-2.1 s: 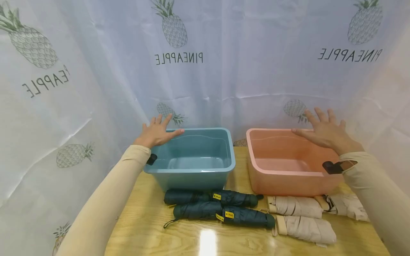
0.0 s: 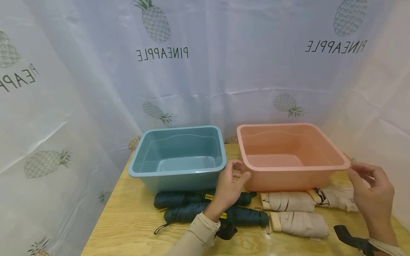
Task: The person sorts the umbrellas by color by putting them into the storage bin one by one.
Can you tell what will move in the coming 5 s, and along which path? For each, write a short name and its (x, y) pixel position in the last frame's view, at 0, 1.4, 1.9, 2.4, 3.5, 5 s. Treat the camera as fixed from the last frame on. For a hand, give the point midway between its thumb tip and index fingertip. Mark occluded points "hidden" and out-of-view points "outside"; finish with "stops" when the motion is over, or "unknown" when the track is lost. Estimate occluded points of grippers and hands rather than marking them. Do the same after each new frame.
beige folded umbrella: (334, 198) hidden hidden (345, 200) (359, 192) (327, 142)
left hand: (248, 169) (246, 156) stops

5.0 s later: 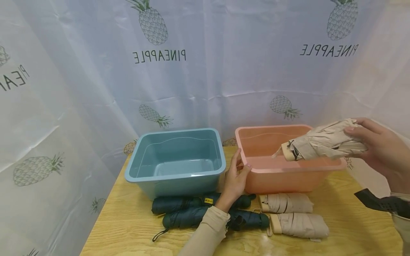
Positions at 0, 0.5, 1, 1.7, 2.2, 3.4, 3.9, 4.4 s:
beige folded umbrella: (325, 142) (300, 131) (279, 134) (266, 141) (263, 144) hidden hidden (267, 160)
right hand: (348, 130) (319, 121) (290, 122) (272, 131) (269, 136) unknown

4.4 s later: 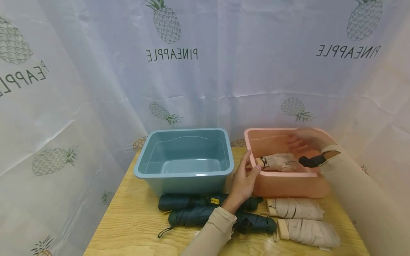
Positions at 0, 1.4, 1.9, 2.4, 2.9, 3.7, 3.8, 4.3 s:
beige folded umbrella: (295, 208) (295, 208) (295, 208) (295, 208) (295, 209) (297, 207) (299, 206) (303, 203)
right hand: (287, 135) (329, 184) (323, 202) (315, 203) (309, 202) (312, 202) (313, 200) (317, 196)

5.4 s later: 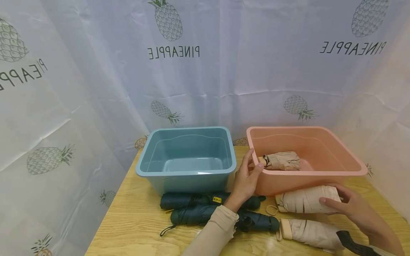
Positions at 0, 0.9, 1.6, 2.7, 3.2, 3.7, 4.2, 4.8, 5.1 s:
beige folded umbrella: (308, 200) hidden (326, 185) (319, 149) (313, 139) (299, 129) (286, 131) (279, 140) (280, 143)

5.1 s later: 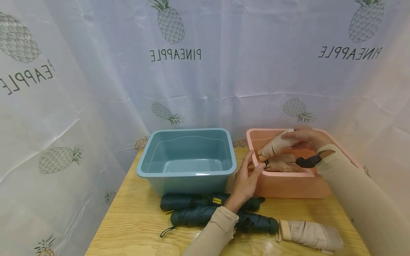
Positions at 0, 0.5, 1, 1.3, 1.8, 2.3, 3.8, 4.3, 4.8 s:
beige folded umbrella: (278, 144) (275, 150) (274, 155) stops
beige folded umbrella: (311, 235) (311, 235) (311, 235) (311, 235) (311, 235) (311, 235) (312, 227) (310, 214) (310, 209)
right hand: (284, 138) (292, 145) (293, 134) (292, 126) (302, 146) (306, 195) (325, 236) (325, 214) (324, 206)

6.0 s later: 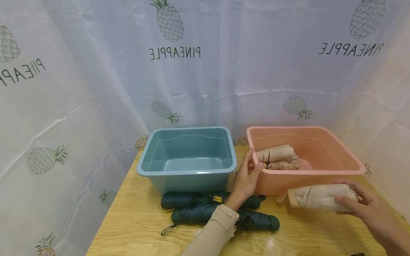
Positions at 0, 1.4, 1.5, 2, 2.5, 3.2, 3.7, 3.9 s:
beige folded umbrella: (322, 197) (320, 153) (317, 150) (311, 135) (292, 128) (271, 135) (268, 140) (268, 142)
right hand: (338, 188) (341, 141) (338, 138) (329, 121) (304, 113) (281, 121) (275, 133) (276, 136)

